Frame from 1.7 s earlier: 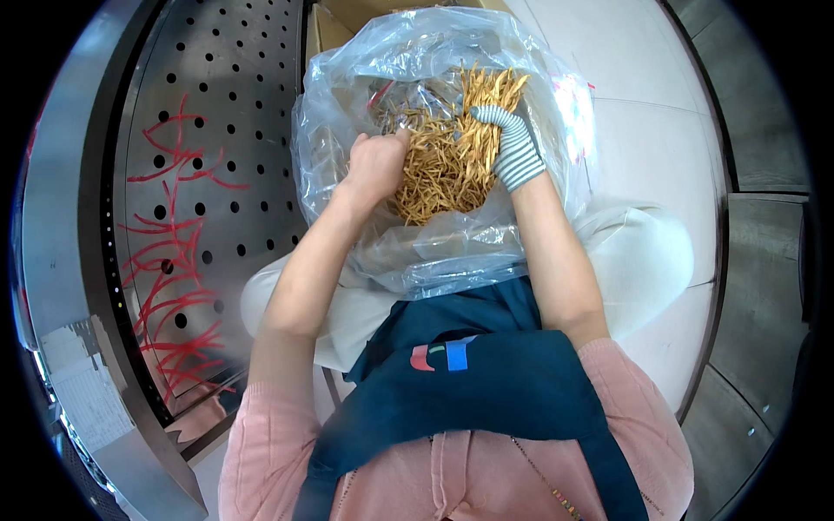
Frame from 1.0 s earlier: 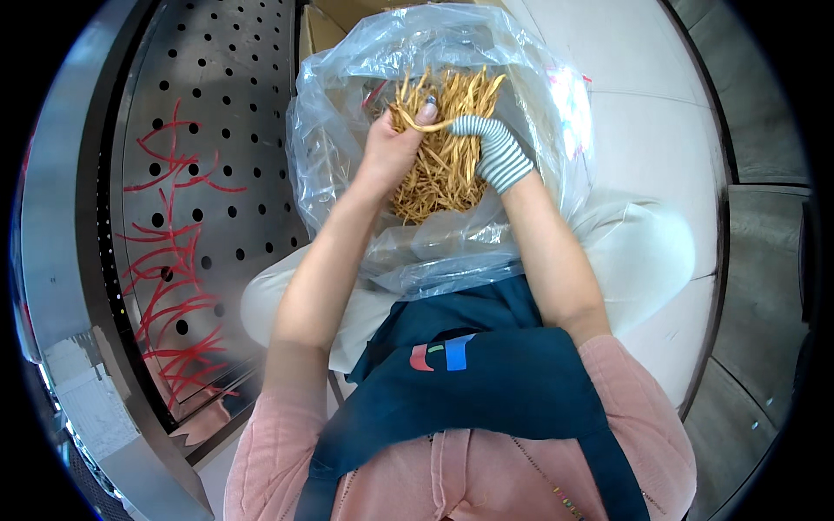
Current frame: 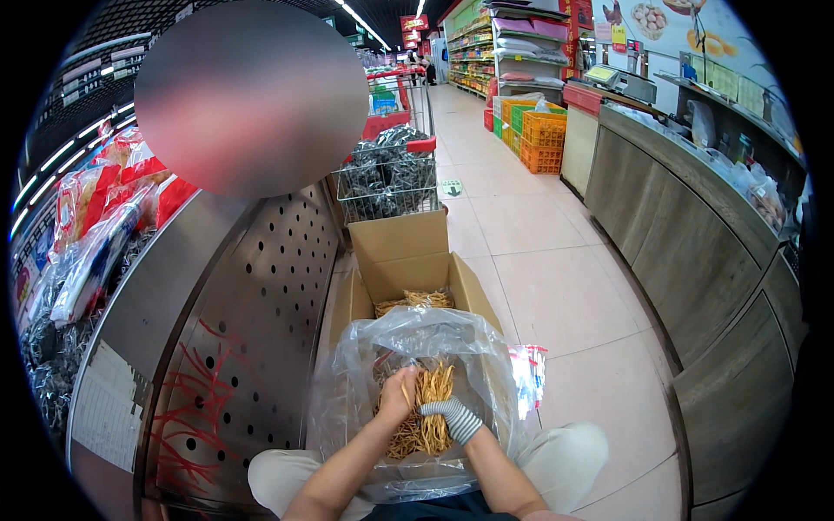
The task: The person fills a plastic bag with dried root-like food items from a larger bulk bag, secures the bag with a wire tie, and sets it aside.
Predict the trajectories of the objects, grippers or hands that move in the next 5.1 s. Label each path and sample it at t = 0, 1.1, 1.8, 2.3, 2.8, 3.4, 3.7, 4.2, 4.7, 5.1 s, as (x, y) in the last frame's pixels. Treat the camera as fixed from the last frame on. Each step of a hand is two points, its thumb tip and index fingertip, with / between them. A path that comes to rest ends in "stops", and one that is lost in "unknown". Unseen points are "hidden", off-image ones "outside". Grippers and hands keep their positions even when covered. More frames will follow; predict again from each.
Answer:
large bundle of dried yellow roots: (435, 404) (436, 402) (436, 401) (439, 399) (464, 385) (438, 391) (438, 389) (446, 384) (444, 397) (453, 395)
left hand: (410, 367)/(418, 373) (433, 371)/(414, 378) (420, 456)/(412, 445) (417, 444)/(412, 438) (404, 399)/(404, 405) (423, 381)/(418, 386) (422, 383)/(417, 365) (442, 405)/(433, 379) (407, 351)/(408, 355) (434, 387)/(427, 386)
right hand: (418, 409)/(416, 386) (424, 402)/(418, 385) (429, 397)/(419, 390) (435, 393)/(425, 386) (462, 376)/(455, 368) (435, 391)/(427, 380) (434, 389)/(428, 376) (440, 385)/(430, 381) (444, 385)/(434, 378) (450, 385)/(442, 382)

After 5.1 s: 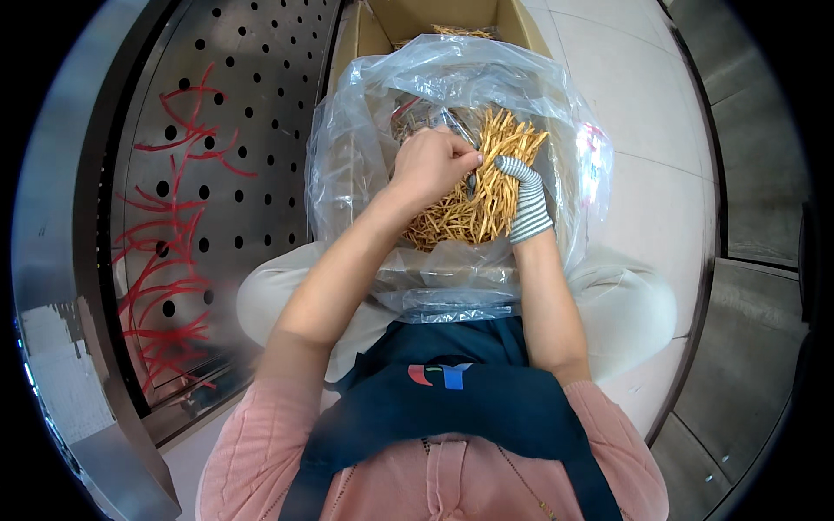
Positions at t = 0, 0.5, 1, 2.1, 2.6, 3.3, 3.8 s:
large bundle of dried yellow roots: (499, 172) (497, 170) (493, 171) (498, 169) (499, 167) (498, 168) (450, 199)
clear zip bag with red strip: (420, 119) (420, 119) (448, 112) (464, 219) (430, 221) (439, 208) (459, 207)
left hand: (475, 159)/(464, 155) (432, 125)/(424, 111) (423, 115)/(418, 102) (391, 162)/(380, 166) (380, 157)/(378, 165) (393, 170)/(361, 164) (403, 155)/(379, 151)
right hand: (498, 159)/(485, 151) (496, 167)/(481, 148) (497, 166)/(478, 147) (503, 158)/(484, 140) (503, 155)/(485, 138) (499, 159)/(478, 143) (438, 208)/(424, 189)

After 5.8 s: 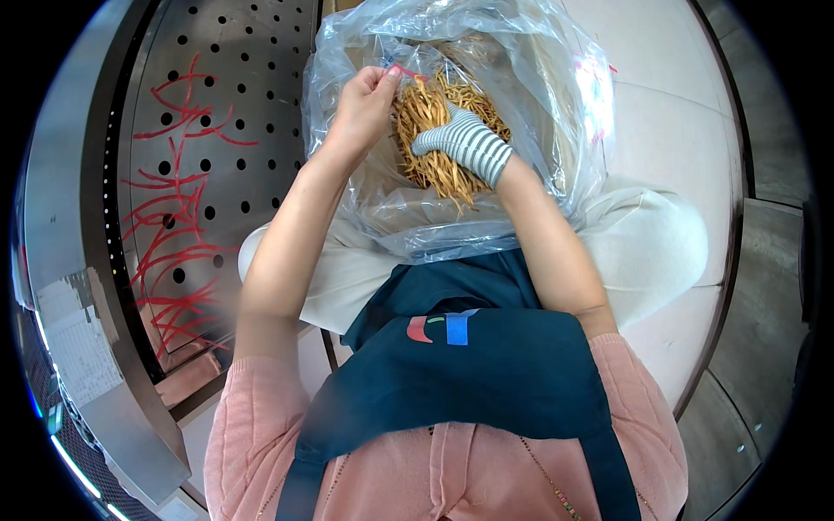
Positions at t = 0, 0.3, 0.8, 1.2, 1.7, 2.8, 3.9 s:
large bundle of dried yellow roots: (433, 135) (431, 137) (436, 150) (438, 144) (429, 145) (430, 135) (451, 129)
clear zip bag with red strip: (420, 81) (424, 82) (424, 81) (432, 85) (427, 84) (436, 85) (435, 93)
left hand: (399, 69)/(400, 87) (410, 72)/(405, 84) (421, 97)/(406, 97) (422, 98)/(412, 87) (425, 90)/(406, 89) (419, 92)/(408, 88) (405, 123)/(413, 114)
right hand: (414, 144)/(418, 120) (419, 143)/(428, 108) (413, 155)/(423, 120) (423, 144)/(431, 115) (417, 147)/(436, 119) (430, 144)/(450, 95) (434, 117)/(429, 117)

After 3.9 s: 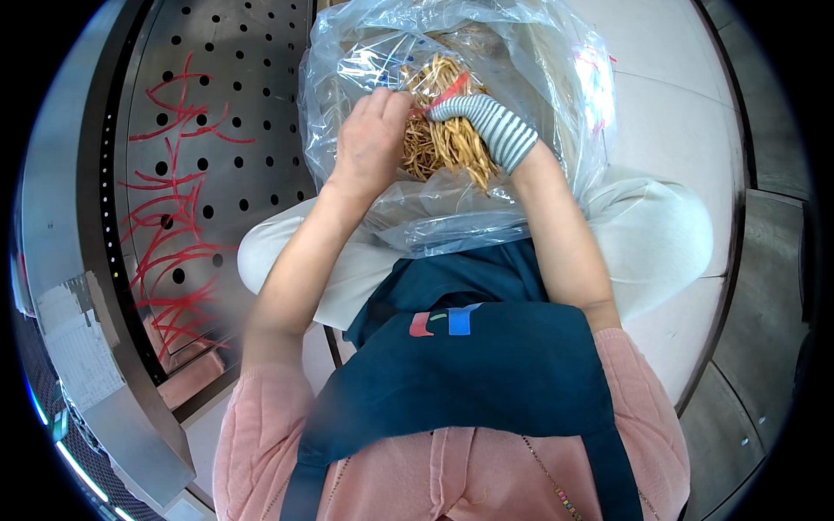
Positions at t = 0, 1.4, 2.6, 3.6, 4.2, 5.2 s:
large bundle of dried yellow roots: (450, 120) (442, 118) (427, 104) (444, 99) (402, 90) (379, 8)
clear zip bag with red strip: (433, 83) (427, 84) (424, 101) (436, 93) (381, 83) outside
left hand: (403, 115)/(410, 105) (426, 106)/(424, 98) (389, 109)/(391, 95) (393, 96)/(395, 76) (292, 32)/(298, 2) (299, 63)/(338, 40)
right hand: (432, 108)/(428, 108) (445, 90)/(434, 103) (449, 90)/(462, 102) (470, 52)/(487, 42) (478, 86)/(436, 67) (376, 55)/outside

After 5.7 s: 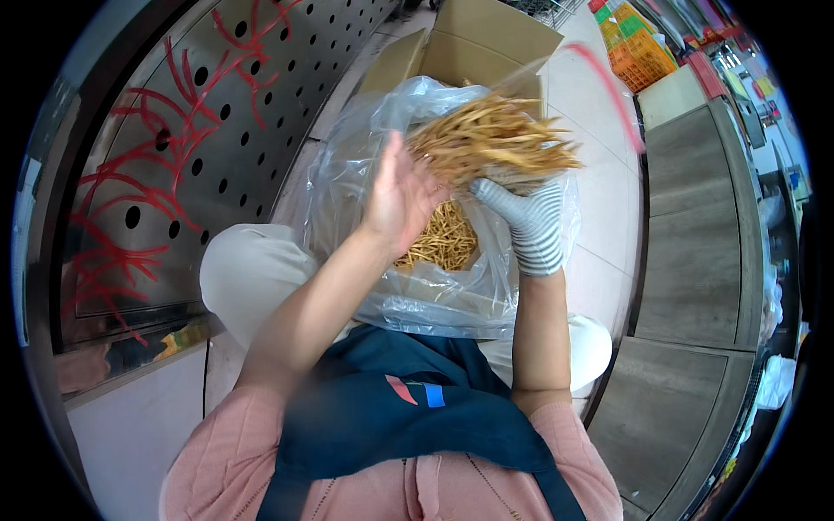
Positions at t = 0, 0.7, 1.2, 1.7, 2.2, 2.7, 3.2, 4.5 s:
large bundle of dried yellow roots: (489, 143) (492, 181) (469, 187) (624, 184) (624, 194) (614, 184) (503, 193) (480, 242)
clear zip bag with red strip: (515, 128) (494, 161) (469, 167) (625, 182) (625, 191) (618, 182) (504, 179) (471, 247)
small handful of dried yellow roots: hidden hidden hidden hidden hidden (425, 201) (435, 155) (447, 193)
left hand: (395, 131)/(442, 136) (444, 135)/(453, 136) (414, 116)/(447, 142) (461, 156)/(457, 160) (430, 205)/(439, 196) (421, 212)/(424, 207) (421, 169)/(420, 155) (458, 166)/(448, 186)
right hand: (483, 177)/(504, 137) (475, 200)/(478, 170) (461, 213)/(466, 181) (629, 206)/(621, 181) (643, 222)/(629, 205) (621, 218)/(615, 198) (494, 229)/(492, 191) (436, 202)/(431, 198)

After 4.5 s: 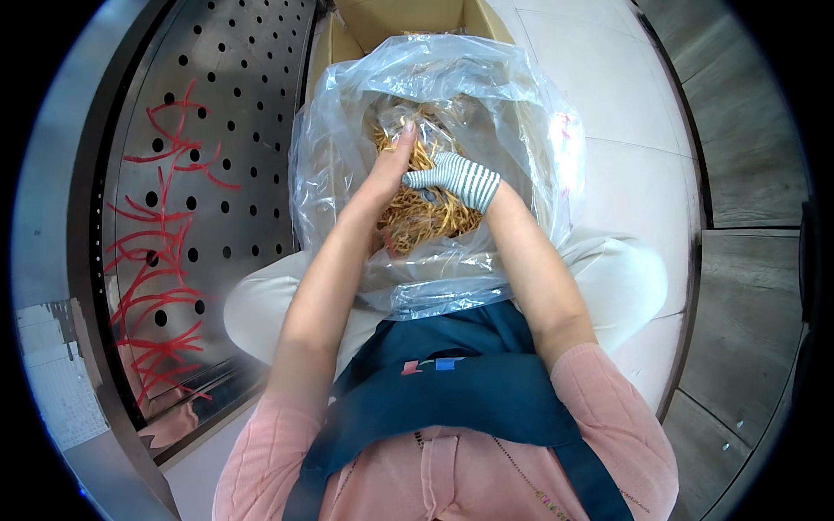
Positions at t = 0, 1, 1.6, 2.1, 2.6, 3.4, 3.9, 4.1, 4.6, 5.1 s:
small handful of dried yellow roots: (414, 159) (427, 146) (427, 163) (444, 159) (435, 180) (439, 171) (456, 166) (460, 160) (462, 164) (467, 161)
left hand: (409, 128)/(420, 149) (433, 137)/(416, 143) (416, 126)/(436, 151) (371, 115)/(391, 131) (420, 122)/(431, 139) (433, 142)/(419, 140) (387, 225)/(392, 203) (364, 242)/(375, 217) (372, 244)/(386, 241) (384, 211)/(400, 197)
right hand: (400, 177)/(402, 172) (438, 132)/(426, 140) (406, 173)/(403, 169) (430, 139)/(417, 143) (412, 162)/(406, 156) (434, 135)/(422, 138) (448, 127)/(439, 137) (449, 128)/(441, 136) (450, 132)/(443, 139) (456, 127)/(449, 136)

